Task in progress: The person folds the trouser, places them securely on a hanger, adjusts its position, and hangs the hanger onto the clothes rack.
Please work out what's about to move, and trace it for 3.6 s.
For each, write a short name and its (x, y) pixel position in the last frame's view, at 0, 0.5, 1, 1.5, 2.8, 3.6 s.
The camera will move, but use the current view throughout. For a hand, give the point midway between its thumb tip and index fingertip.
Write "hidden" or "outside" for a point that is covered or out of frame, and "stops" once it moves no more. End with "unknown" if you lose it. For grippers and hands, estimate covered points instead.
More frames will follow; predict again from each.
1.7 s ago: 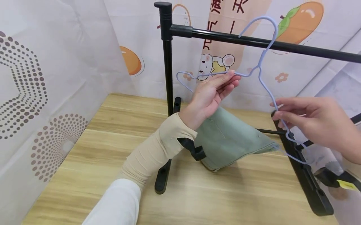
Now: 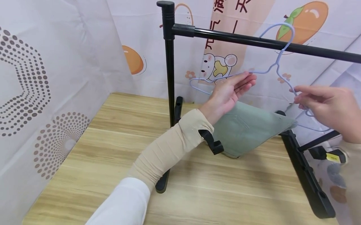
light blue wire hanger: (272, 81) (266, 88) (266, 89) (265, 91) (266, 94) (266, 94)
folded green trousers: (247, 128) (244, 129) (243, 130) (241, 132) (236, 130) (236, 130)
left hand: (250, 71) (247, 77) (247, 76) (243, 80) (208, 108) (187, 126)
right hand: (301, 92) (290, 100) (290, 101) (289, 108) (239, 128) (208, 134)

